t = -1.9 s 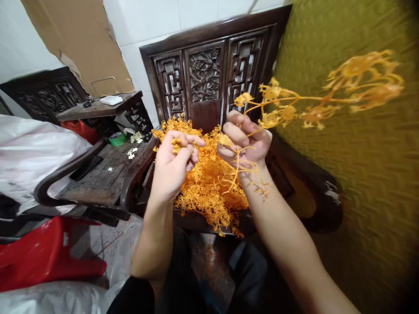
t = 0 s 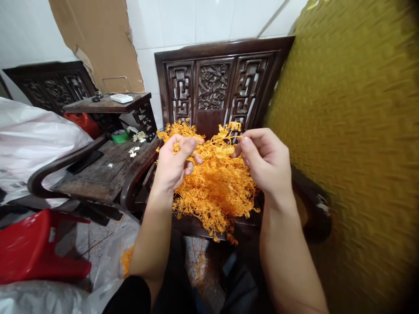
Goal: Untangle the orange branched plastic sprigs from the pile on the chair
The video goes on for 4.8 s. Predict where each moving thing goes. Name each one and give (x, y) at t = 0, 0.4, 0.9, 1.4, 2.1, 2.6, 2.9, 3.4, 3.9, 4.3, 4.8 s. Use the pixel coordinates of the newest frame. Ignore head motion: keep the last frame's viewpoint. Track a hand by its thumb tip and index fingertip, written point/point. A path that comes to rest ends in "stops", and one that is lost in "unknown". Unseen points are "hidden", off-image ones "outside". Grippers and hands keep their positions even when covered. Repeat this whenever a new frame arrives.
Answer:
orange branched plastic sprig: (226, 147) (214, 156) (231, 187) (226, 189) (235, 191) (240, 188) (238, 185) (247, 187) (252, 168) (236, 192) (228, 168)
handful of small orange plastic florets: (177, 147) (177, 147) (178, 147) (203, 158) (209, 159) (208, 161) (222, 169) (232, 171) (229, 179) (203, 155) (203, 163)
left hand: (198, 136)/(182, 149) (216, 151)/(194, 155) (197, 138)/(179, 148) (231, 153)/(219, 158) (234, 153)/(224, 161) (229, 158)/(227, 154) (246, 167)/(237, 175) (246, 167)/(247, 166) (244, 179)/(237, 182) (221, 153)/(224, 154) (216, 149)/(217, 146)
right hand: (241, 140)/(239, 143) (220, 155)/(219, 153) (230, 155)/(232, 163) (222, 167)/(226, 178) (230, 145)/(232, 154) (252, 136)/(250, 143) (239, 143)/(238, 147) (259, 135)/(258, 144) (288, 127)/(282, 139) (247, 136)/(237, 144) (234, 153)/(239, 134)

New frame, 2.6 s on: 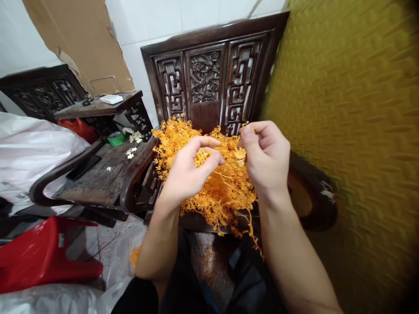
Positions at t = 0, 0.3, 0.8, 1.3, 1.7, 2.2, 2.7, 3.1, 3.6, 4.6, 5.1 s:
orange branched plastic sprig: (237, 183) (234, 180) (244, 181) (249, 160) (233, 187) (224, 162) (227, 160) (233, 151) (232, 152) (241, 138) (271, 178)
handful of small orange plastic florets: (202, 158) (217, 165) (228, 165) (224, 175) (197, 151) (197, 160) (206, 152) (210, 156) (213, 161) (218, 162) (148, 202)
left hand: (223, 152)/(221, 148) (241, 160)/(233, 170) (242, 160)/(243, 159) (240, 174)/(233, 177) (215, 148)/(218, 149) (209, 144)/(210, 141) (231, 149)/(222, 150) (232, 148)/(225, 160) (234, 154)/(227, 167) (231, 159)/(230, 166) (178, 189)/(184, 190)
right hand: (246, 127)/(245, 135) (232, 136)/(232, 140) (254, 126)/(253, 135) (285, 114)/(280, 127) (241, 127)/(232, 137) (228, 147)/(233, 126) (219, 153)/(226, 136) (229, 141)/(237, 130) (227, 139)/(236, 131) (231, 144)/(234, 133) unknown

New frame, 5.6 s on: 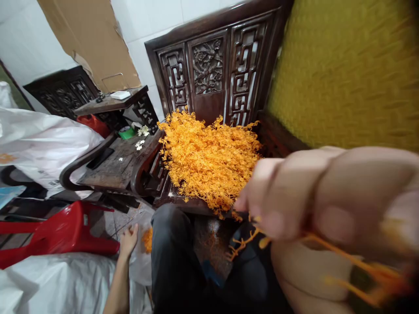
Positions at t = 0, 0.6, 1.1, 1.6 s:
orange branched plastic sprig: (288, 237) (228, 261) hidden hidden
left hand: (137, 225)/(139, 230) (199, 158)/(197, 151) (214, 139)/(215, 137) (204, 164)/(202, 157)

